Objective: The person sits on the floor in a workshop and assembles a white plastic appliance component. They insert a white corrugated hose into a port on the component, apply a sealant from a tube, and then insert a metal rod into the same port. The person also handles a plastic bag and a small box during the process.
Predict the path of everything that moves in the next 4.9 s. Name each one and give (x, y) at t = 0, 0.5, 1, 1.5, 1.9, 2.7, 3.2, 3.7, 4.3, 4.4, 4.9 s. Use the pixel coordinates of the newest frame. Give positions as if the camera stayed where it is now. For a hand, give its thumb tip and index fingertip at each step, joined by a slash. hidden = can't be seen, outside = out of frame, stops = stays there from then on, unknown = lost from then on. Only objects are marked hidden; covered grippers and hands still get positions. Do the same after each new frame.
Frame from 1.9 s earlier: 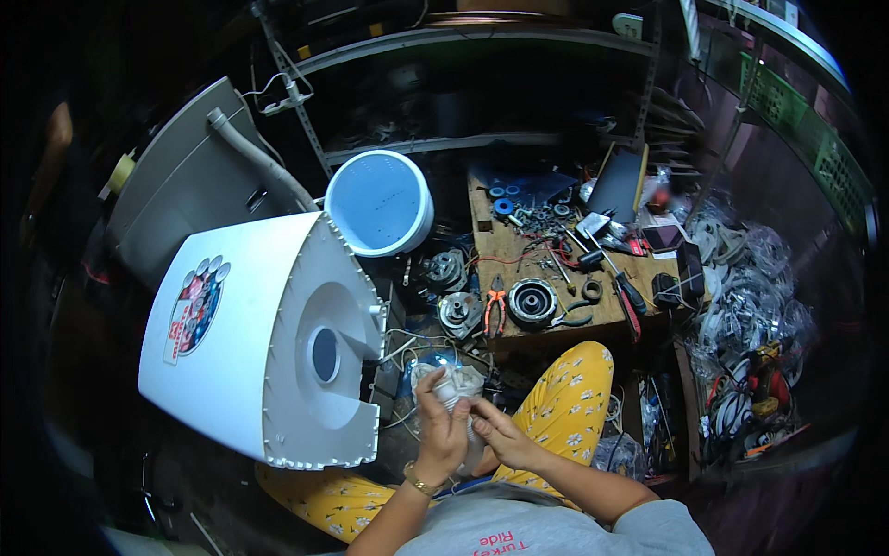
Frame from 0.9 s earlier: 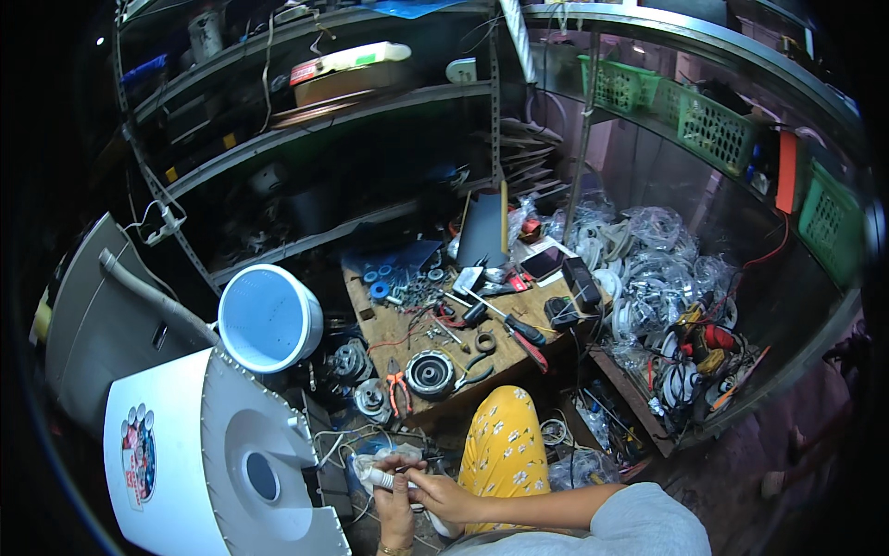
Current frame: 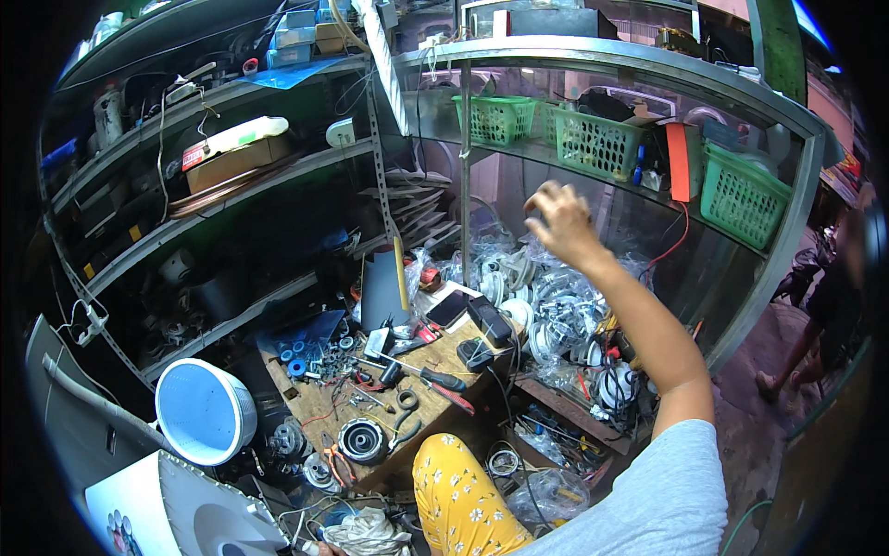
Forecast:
white corrugated hose: (310, 548) (324, 543) (335, 535) (337, 532) (341, 523) (327, 531) hidden hidden hidden hidden hidden
left hand: (324, 545)/(322, 538) (343, 537)/(332, 531) (354, 528)/(347, 531) (355, 526)/(348, 530) (358, 519)/(343, 511) (345, 525)/(327, 521) (330, 543)/(324, 543) outside outside outside (329, 549)/(314, 550)
right hand: (532, 224)/(534, 208) (729, 139)/(743, 132) (734, 145)/(745, 151) (729, 145)/(738, 150) (742, 133)/(745, 135) (630, 111)/(624, 97) (519, 128)/(515, 102) (519, 105)/(514, 101) (483, 94)/(501, 91) (483, 95)/(502, 97) (505, 64)/(515, 71)

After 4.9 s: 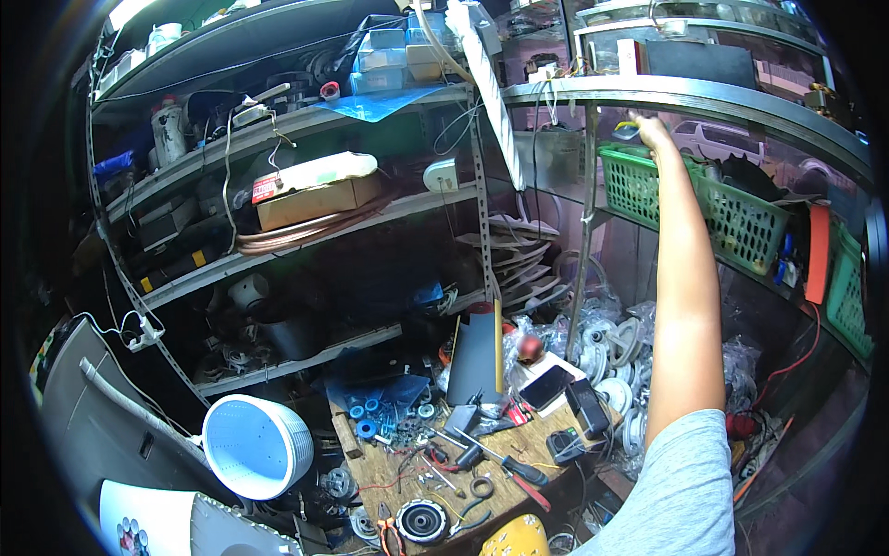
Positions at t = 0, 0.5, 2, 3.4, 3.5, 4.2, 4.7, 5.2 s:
yellow and blue sealant tube pack: (626, 129) (432, 497) outside outside outside outside outside outside
left hand: outside outside/(368, 546) outside outside outside outside outside outside
right hand: (629, 109)/(637, 118) (475, 552)/(466, 508) outside/(420, 547) (450, 536)/(429, 537) (448, 535)/(428, 537) outside outside outside

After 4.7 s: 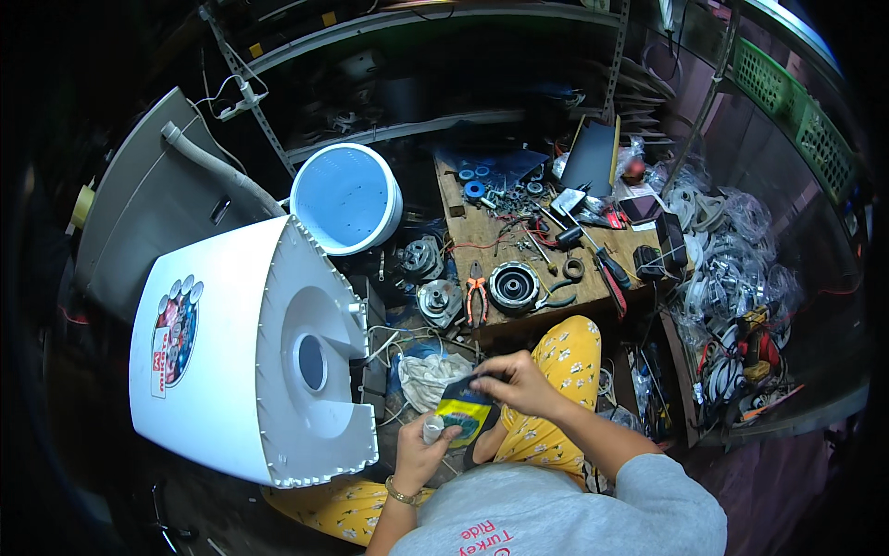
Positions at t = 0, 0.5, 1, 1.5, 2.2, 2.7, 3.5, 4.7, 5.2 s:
white corrugated hose: (432, 431) (418, 435) (423, 438) (429, 434) (440, 438) (424, 450) (374, 448) (407, 439) (418, 424)
yellow and blue sealant tube pack: (465, 410) (449, 410) (447, 404) (454, 389) (461, 391) (447, 404) (399, 435) (433, 431) (441, 396)
left hand: (457, 426)/(448, 424) (442, 424)/(441, 420) (445, 430)/(438, 429) (449, 429)/(439, 425) (459, 429)/(447, 424) (446, 438)/(441, 431) (390, 440)/(380, 439) (413, 422)/(403, 423) (430, 413)/(416, 416)
right hand: (472, 387)/(469, 378) (456, 413)/(447, 401) (434, 409)/(432, 392) (432, 417)/(433, 397) (443, 371)/(452, 358) (446, 389)/(442, 376) (411, 432)/(402, 423) (429, 413)/(427, 402) (433, 396)/(437, 394)

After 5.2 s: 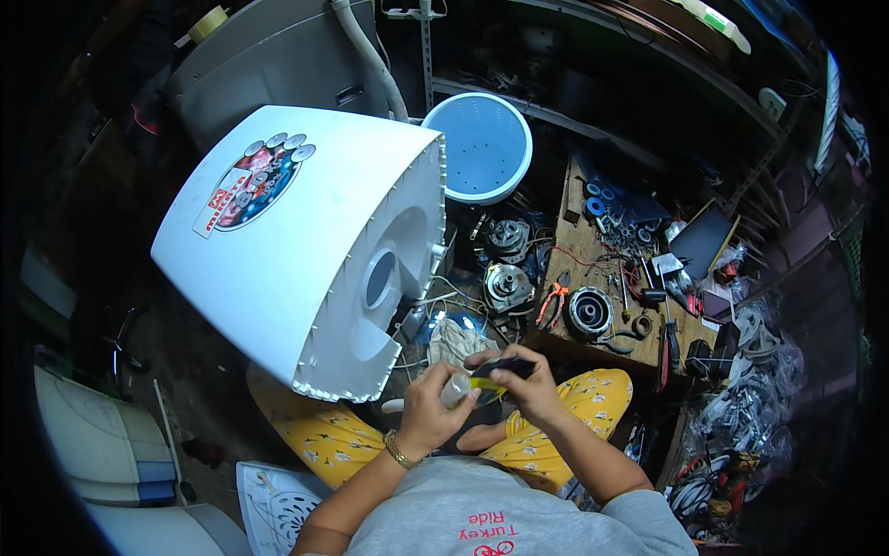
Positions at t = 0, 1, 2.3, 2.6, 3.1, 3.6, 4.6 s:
white corrugated hose: (456, 391) (490, 389) (490, 395) (495, 393) (506, 403) (504, 412) (461, 360)
yellow and blue sealant tube pack: (495, 377) (534, 403) (533, 392) (536, 394) (548, 402) (546, 418) (649, 362)
left hand: (473, 387)/(458, 383) (481, 400)/(489, 379) (485, 407)/(495, 387) (492, 405)/(502, 384) (509, 421)/(518, 399) (507, 431)/(509, 422) (468, 376)/(468, 354)
right hand: (489, 373)/(491, 372) (523, 393)/(521, 383) (522, 398)/(523, 387) (536, 399)/(529, 385) (549, 404)/(539, 396) (554, 417)/(538, 403) (640, 335)/(633, 325)

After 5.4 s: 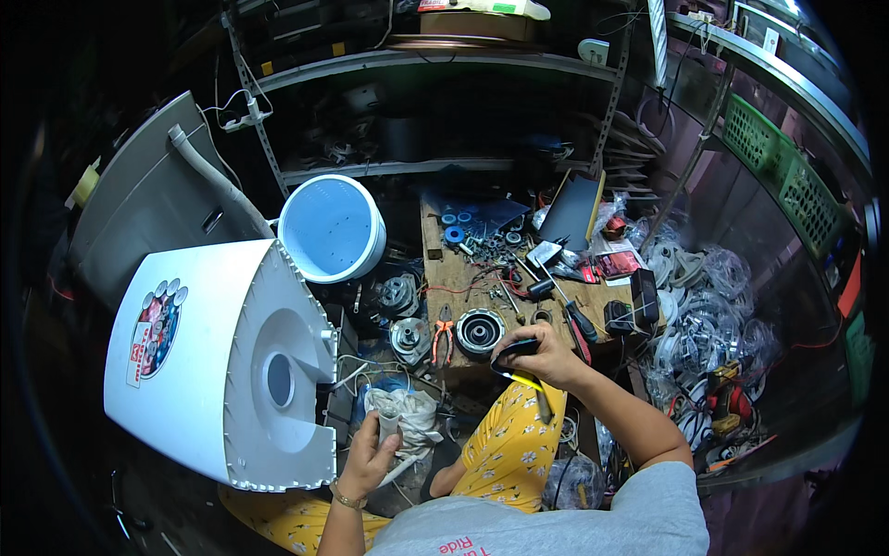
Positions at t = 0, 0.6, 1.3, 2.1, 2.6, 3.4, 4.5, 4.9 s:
white corrugated hose: (388, 430) (406, 423) (385, 410) (382, 413) (398, 405) (402, 443) (393, 460) (390, 452)
yellow and blue sealant tube pack: (522, 367) (505, 375) (674, 262) (791, 104) (772, 121) hidden hidden hidden
left hand: (397, 435)/(394, 424) (418, 431)/(415, 413) (394, 420)/(394, 400) (390, 419)/(384, 405) (408, 413)/(405, 402) (399, 454)/(408, 439) (396, 472)/(399, 452) (391, 459)/(390, 442)
right hand: (502, 362)/(494, 357) (491, 382)/(486, 376) (685, 242)/(684, 226) (799, 113)/(792, 106) (737, 141)/(765, 144) (477, 441)/(430, 413) (442, 487)/(397, 456) (435, 482)/(394, 449)

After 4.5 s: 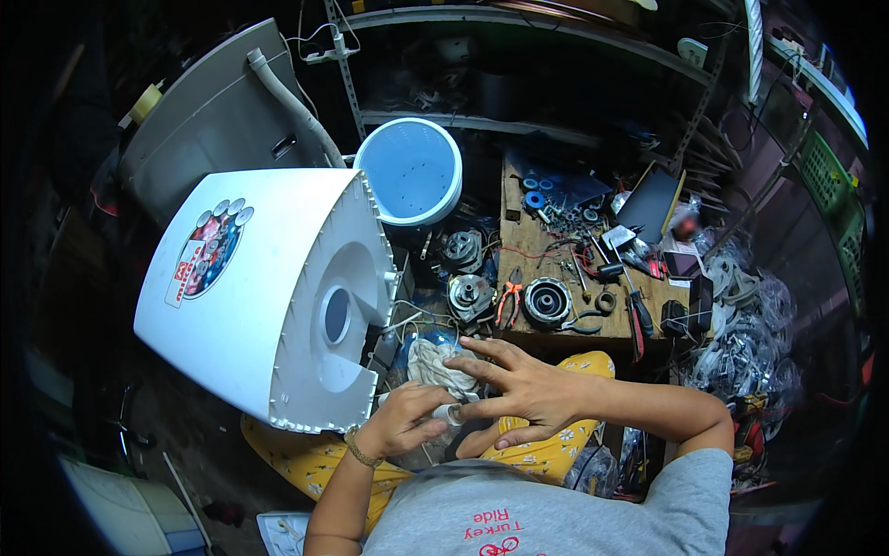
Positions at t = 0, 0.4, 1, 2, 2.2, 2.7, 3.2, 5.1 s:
white corrugated hose: (446, 416) (445, 406) (445, 390) (437, 384) (434, 384) (433, 383) (434, 384) (440, 393)
left hand: (448, 429)/(453, 408) (443, 414)/(447, 396) (433, 398)/(449, 373) (430, 387)/(442, 368) (426, 384)/(438, 364) (444, 391)/(441, 369) (439, 379)/(436, 367) (443, 399)/(445, 381)
right hand: (496, 451)/(458, 412) (487, 445)/(455, 403) (477, 441)/(457, 397) (469, 422)/(449, 389) (462, 436)/(443, 397) (485, 402)/(453, 384) (466, 425)/(444, 392) (477, 424)/(455, 397)

